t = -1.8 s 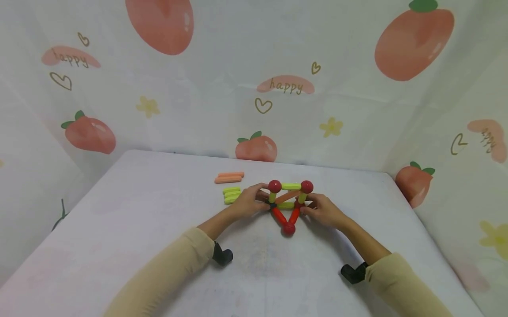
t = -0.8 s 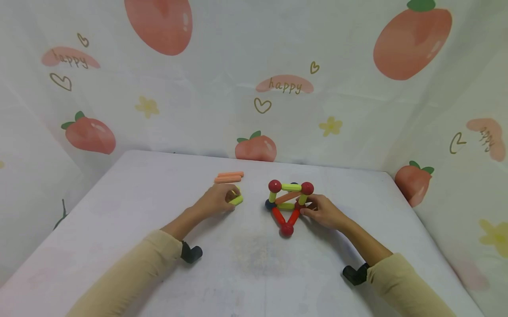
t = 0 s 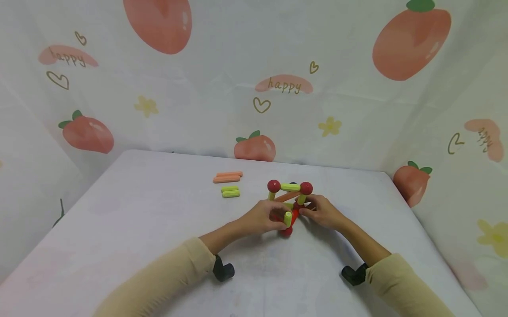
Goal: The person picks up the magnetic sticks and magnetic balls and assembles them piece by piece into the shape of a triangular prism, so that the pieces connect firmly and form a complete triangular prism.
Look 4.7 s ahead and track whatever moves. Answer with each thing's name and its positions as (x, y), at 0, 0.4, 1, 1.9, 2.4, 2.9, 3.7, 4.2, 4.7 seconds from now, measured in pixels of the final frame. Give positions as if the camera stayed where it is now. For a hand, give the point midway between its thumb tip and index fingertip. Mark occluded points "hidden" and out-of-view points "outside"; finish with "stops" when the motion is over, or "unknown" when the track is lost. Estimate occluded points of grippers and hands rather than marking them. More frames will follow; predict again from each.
blue magnetic ball: (293, 183) (293, 183) (295, 183) (292, 203) (291, 210) stops
long orange magnetic stick: (226, 179) (226, 179) (226, 179) (226, 179) (226, 179) (226, 179) (227, 179) (228, 174) (255, 191)
left hand: (287, 222) (265, 210) (271, 205) (270, 206) (268, 205) (263, 203) (219, 176) (222, 174) (255, 193)
right hand: (295, 208) (300, 201) (293, 189) (291, 204) (299, 219) (298, 209) stops

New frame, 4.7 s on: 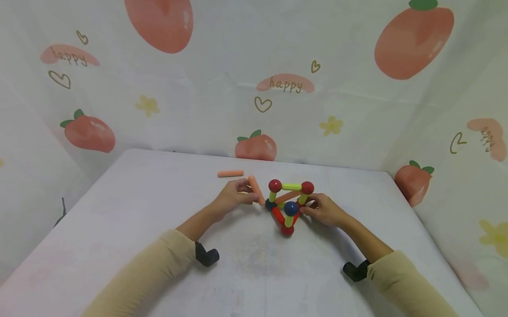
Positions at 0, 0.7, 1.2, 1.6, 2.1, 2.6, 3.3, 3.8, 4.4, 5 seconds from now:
short lime magnetic stick: (289, 221) (289, 221) (289, 221) (289, 221) (289, 221) (289, 221) (289, 221) (283, 220) (272, 201) (270, 199)
blue magnetic ball: (291, 209) (291, 209) (291, 209) (291, 209) (291, 209) (291, 209) (291, 209) (286, 209) (273, 189) (272, 188)
long orange magnetic stick: (256, 190) (281, 207) (281, 208) (281, 208) (281, 208) (281, 208) (281, 208) (277, 207) (281, 193) (281, 191)
short lime magnetic stick: (232, 193) (232, 193) (233, 193) (234, 193) (247, 197) (275, 199) (284, 198) (282, 195) (282, 180) (282, 179)
left hand: (256, 192) (280, 207) (248, 193) (231, 193) (242, 197) (273, 201) (279, 202) (283, 220) (272, 205) (244, 176)

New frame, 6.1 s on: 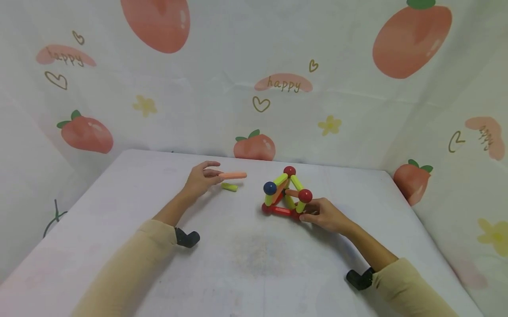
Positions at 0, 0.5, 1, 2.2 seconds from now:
long orange magnetic stick: (233, 175) (252, 203) (279, 209) (285, 202)
left hand: (218, 172) (237, 192) (263, 197) (232, 182)

